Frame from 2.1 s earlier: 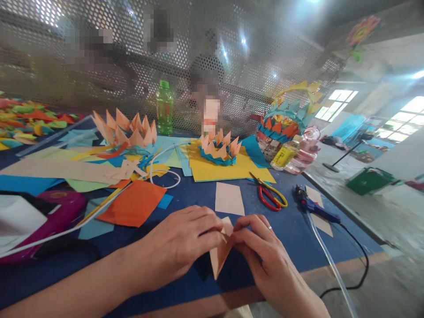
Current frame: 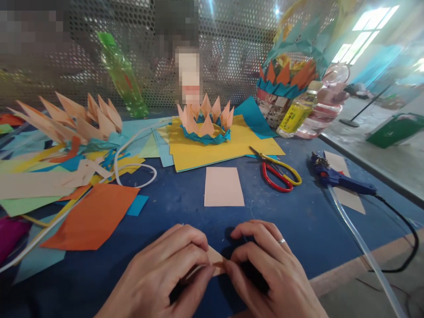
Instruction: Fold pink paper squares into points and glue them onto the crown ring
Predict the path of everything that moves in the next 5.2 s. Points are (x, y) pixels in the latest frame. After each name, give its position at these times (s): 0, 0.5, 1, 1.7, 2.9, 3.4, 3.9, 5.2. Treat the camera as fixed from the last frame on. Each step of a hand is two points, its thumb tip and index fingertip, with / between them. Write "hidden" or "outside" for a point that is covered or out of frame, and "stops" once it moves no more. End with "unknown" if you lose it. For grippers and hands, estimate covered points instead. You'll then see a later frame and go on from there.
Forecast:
folded pink paper point: (212, 261) (214, 261) (214, 261) (212, 262) (197, 254) (198, 256) (196, 259) (194, 252)
left hand: (221, 261)/(224, 274) (217, 261)/(216, 279) (219, 256)/(217, 278) (219, 254)/(218, 278) (233, 302)/(229, 274) unknown
right hand: (251, 260)/(250, 267) (253, 259)/(253, 263) (254, 257)/(253, 260) (254, 273)/(236, 265) (248, 272)/(236, 274) (252, 272)/(239, 272) (267, 273)/(254, 281) (263, 275)/(248, 256)

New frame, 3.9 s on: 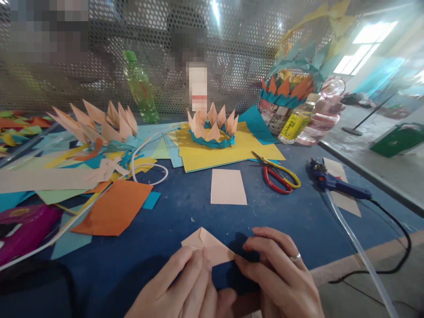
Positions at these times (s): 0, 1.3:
right hand: (269, 260)/(257, 269) (265, 262)/(253, 243)

